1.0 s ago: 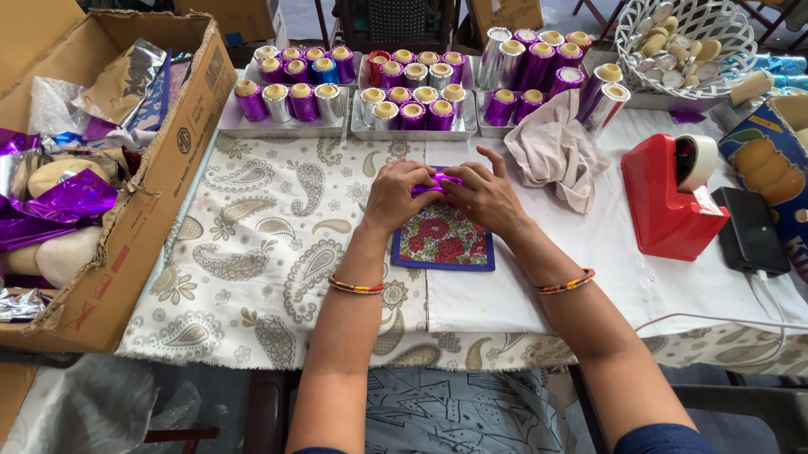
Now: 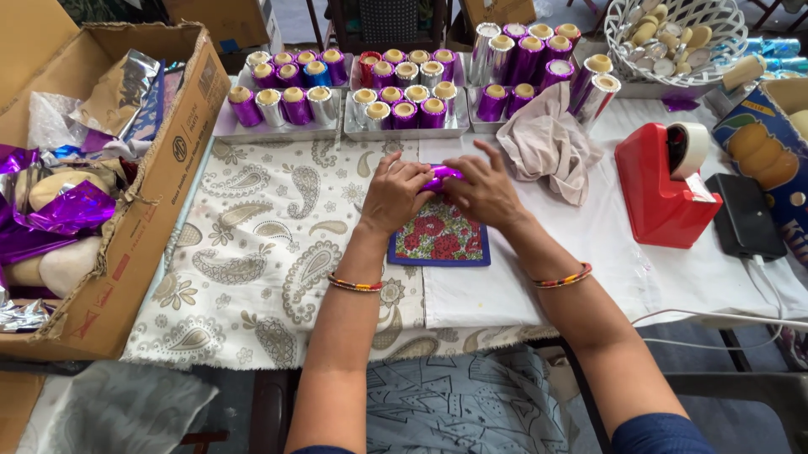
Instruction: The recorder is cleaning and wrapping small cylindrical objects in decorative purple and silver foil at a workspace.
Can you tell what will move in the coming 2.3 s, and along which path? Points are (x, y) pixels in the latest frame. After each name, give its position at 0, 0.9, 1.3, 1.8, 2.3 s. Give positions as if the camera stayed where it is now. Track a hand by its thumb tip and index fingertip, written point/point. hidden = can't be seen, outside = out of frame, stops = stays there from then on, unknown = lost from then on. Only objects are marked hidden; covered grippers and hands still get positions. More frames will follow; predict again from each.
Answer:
purple foil-wrapped cylinder: (438, 178) (455, 169) (457, 168) (455, 167) (448, 167)
right hand: (447, 189)/(443, 181) (754, 180)/(731, 187) (727, 172)/(721, 173) (724, 199)/(717, 202) (681, 219)/(689, 221)

